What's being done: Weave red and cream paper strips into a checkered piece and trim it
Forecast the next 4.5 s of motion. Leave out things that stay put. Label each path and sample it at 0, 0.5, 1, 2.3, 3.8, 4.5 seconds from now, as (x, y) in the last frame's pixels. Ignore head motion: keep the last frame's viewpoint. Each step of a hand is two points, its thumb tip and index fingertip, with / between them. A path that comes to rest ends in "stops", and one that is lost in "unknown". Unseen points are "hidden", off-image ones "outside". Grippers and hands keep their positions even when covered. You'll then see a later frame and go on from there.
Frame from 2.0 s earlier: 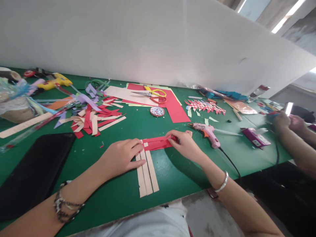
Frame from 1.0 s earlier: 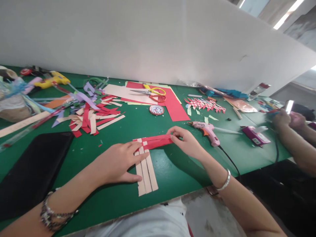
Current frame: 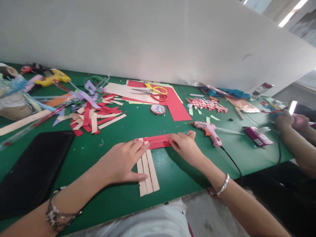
left hand: (146, 175)/(148, 147) (149, 174)/(149, 148) (149, 174)/(146, 150) (146, 163)/(145, 147) (145, 164)/(146, 150) (135, 146)/(142, 138)
right hand: (173, 139)/(170, 142) (173, 139)/(170, 143) (173, 140)/(170, 144) (177, 139)/(174, 142) (173, 149)/(170, 146) (152, 158)/(149, 151)

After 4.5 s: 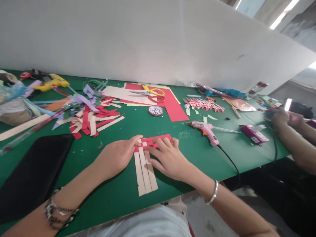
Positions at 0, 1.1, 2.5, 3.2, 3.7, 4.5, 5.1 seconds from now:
red and cream woven paper piece: (146, 150) (145, 150) (140, 155) (151, 95) (143, 151) (142, 150) (142, 156)
left hand: (134, 147)/(141, 139) (135, 145)/(143, 137) (134, 144)/(134, 148) (142, 89)/(141, 92) (129, 152)/(135, 156) (134, 156)/(140, 146) (140, 164)/(144, 157)
right hand: (150, 159)/(148, 151) (167, 147)/(163, 145) (184, 140)/(177, 140) (200, 139)/(192, 141) (205, 143)/(197, 146) (215, 138)/(221, 134) (210, 137)/(209, 137)

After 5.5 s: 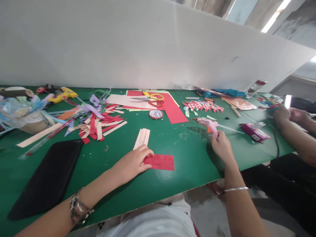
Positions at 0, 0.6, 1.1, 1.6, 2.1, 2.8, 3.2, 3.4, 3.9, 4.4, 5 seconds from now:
red and cream woven paper piece: (146, 156) (144, 156) (142, 148) stops
pink hot glue gun: (211, 125) (209, 128) (208, 129) (207, 129) (206, 129) (206, 130) (201, 130) (188, 133) (165, 140) (163, 141) (168, 139)
left hand: (150, 165)/(153, 161) (142, 165)/(147, 153) (143, 158)/(145, 152) (148, 154)/(148, 150) (147, 151)/(147, 152) (144, 148)/(145, 150) (138, 145)/(141, 153) (133, 144)/(138, 150) (127, 143)/(129, 155) (127, 143)/(126, 157) (128, 143)/(129, 156)
right hand: (213, 136)/(212, 134) (210, 140)/(209, 136) (209, 140)/(209, 135) (208, 141)/(208, 135) (208, 141)/(208, 136) (208, 141)/(208, 135) (198, 142)/(203, 137) (186, 145)/(192, 138) (169, 153)/(172, 142) (169, 152)/(171, 142) (175, 150)/(176, 141)

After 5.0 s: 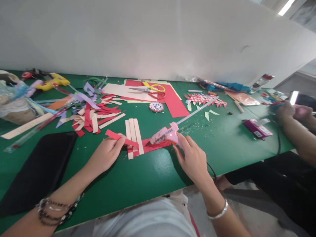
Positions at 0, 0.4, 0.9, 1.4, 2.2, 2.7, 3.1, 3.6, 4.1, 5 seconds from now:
pink hot glue gun: (169, 134) (176, 133) (186, 132) (193, 132) (205, 128) stops
left hand: (126, 137)/(127, 150) (126, 137)/(127, 150) (127, 137)/(127, 149) (127, 137)/(129, 148) (128, 139)/(134, 149) (133, 153)/(136, 150) (135, 151)/(140, 151) (136, 162)/(146, 144) (135, 185)/(145, 153) (134, 188)/(145, 156)
right hand: (176, 145)/(177, 135) (183, 143)/(183, 134) (192, 143)/(193, 134) (199, 142)/(200, 134) (185, 133)/(185, 123) (153, 131)/(152, 132) (165, 136)/(161, 136) (165, 137)/(161, 138) stops

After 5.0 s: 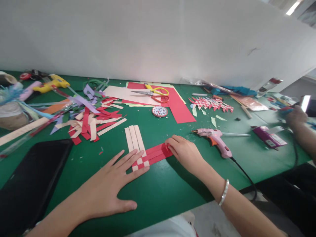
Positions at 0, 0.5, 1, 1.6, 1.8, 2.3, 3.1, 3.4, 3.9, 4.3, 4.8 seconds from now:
red and cream woven paper piece: (145, 153) (144, 154) (144, 154) (144, 153) (144, 153) (143, 149) (145, 138) (144, 137) (145, 129) stops
left hand: (135, 207)/(148, 168) (135, 206)/(148, 169) (135, 205)/(148, 169) (135, 203)/(149, 169) (134, 202)/(149, 169) (133, 163)/(130, 147) (136, 142)/(133, 143) (136, 140)/(132, 141) (143, 133)/(138, 140) (137, 128)/(136, 138) (138, 129)/(135, 141)
right hand: (172, 145)/(167, 147) (150, 174)/(143, 163) (161, 167)/(157, 156) (175, 158)/(171, 149) (178, 157)/(175, 147) (178, 155)/(174, 146) (151, 124)/(135, 124) (144, 126)/(141, 131) (149, 116)/(145, 118) (150, 116)/(155, 121) (154, 116)/(156, 121)

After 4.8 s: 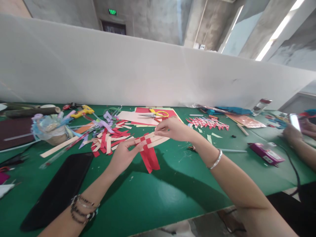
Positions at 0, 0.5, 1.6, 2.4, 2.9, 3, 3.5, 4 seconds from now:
red and cream woven paper piece: (149, 144) (146, 144) (141, 170) stops
pink hot glue gun: (206, 150) (206, 150) (206, 150) (209, 151) (209, 152) (209, 152) (183, 145) (160, 147)
left hand: (145, 142)/(142, 152) (137, 136)/(133, 150) (143, 160)/(144, 160) (145, 159)/(145, 161) (143, 154)/(141, 159) (141, 154)/(139, 159) (138, 156)/(138, 161) (132, 153)/(135, 154)
right hand: (155, 133)/(158, 138) (159, 129)/(163, 135) (200, 157)/(198, 158) (209, 159)/(214, 155) (208, 159)/(214, 161) (208, 158)/(214, 161) (182, 155)/(188, 150) (163, 157)/(167, 149)

